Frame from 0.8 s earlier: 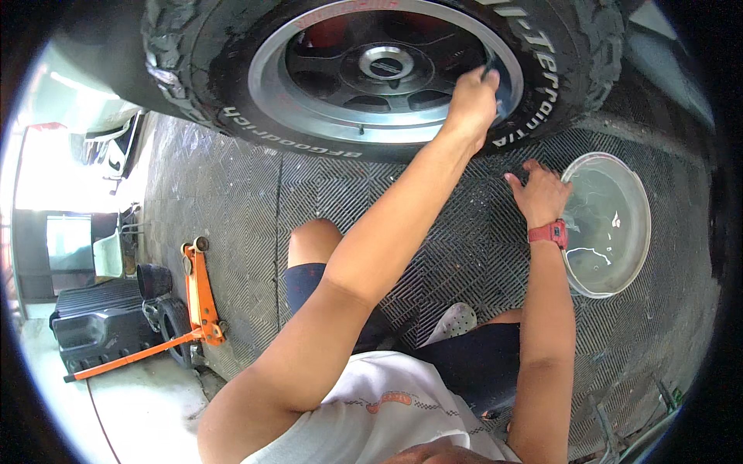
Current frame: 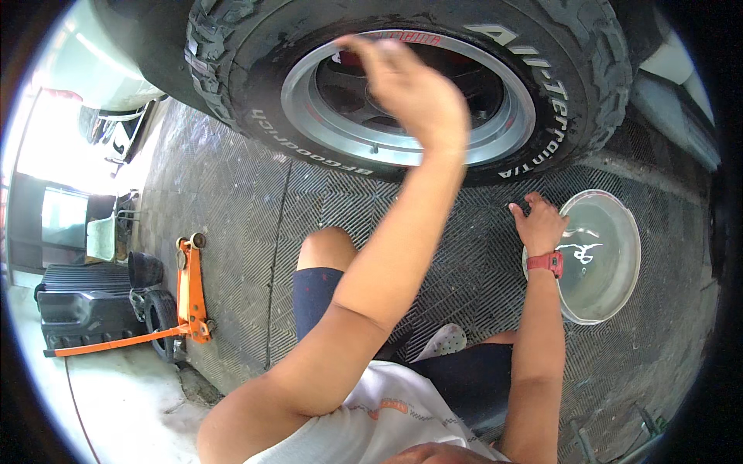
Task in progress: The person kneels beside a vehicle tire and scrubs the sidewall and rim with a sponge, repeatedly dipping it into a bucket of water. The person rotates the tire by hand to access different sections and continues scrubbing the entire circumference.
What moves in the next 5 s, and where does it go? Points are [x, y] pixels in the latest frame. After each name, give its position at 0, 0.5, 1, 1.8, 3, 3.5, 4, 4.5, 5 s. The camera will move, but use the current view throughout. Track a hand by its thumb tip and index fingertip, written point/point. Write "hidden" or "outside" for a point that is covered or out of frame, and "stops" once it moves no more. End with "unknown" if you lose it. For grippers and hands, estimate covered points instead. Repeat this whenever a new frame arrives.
left hand: [388, 44]/[347, 39] [491, 180]/[499, 155] [443, 109]/[446, 98] [317, 175]/[319, 163] [391, 111]/[402, 100] [317, 174]/[317, 163] [353, 203]/[352, 192] [343, 200]/[342, 191] [349, 199]/[348, 193]
right hand: [515, 207]/[531, 200] [598, 214]/[594, 214] [545, 97]/[521, 85] [591, 200]/[589, 220] [541, 31]/[505, 12] [615, 260]/[605, 261] [447, 12]/outside [604, 262]/[598, 265] [646, 101]/[634, 82]

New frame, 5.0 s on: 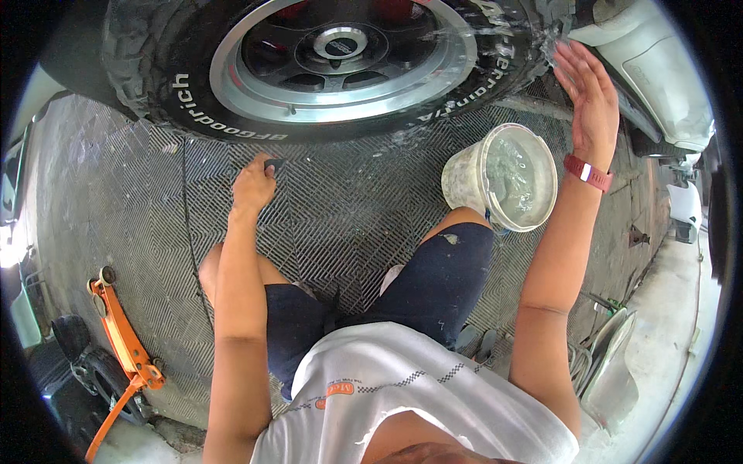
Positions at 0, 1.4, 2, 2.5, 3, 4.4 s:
small dark scrubbing pad: [274, 165] [281, 161] [278, 165] [280, 187] [316, 177] [531, 168]
left hand: [271, 167]/[268, 161] [277, 166]/[272, 158] [276, 169]/[272, 161] [278, 188]/[275, 180] [310, 169]/[307, 161] [381, 117]/[354, 95]
right hand: [581, 67]/[568, 51] [521, 148]/[516, 159] outside [276, 142]/[294, 112] [322, 171]/[335, 172] [523, 160]/[517, 155]

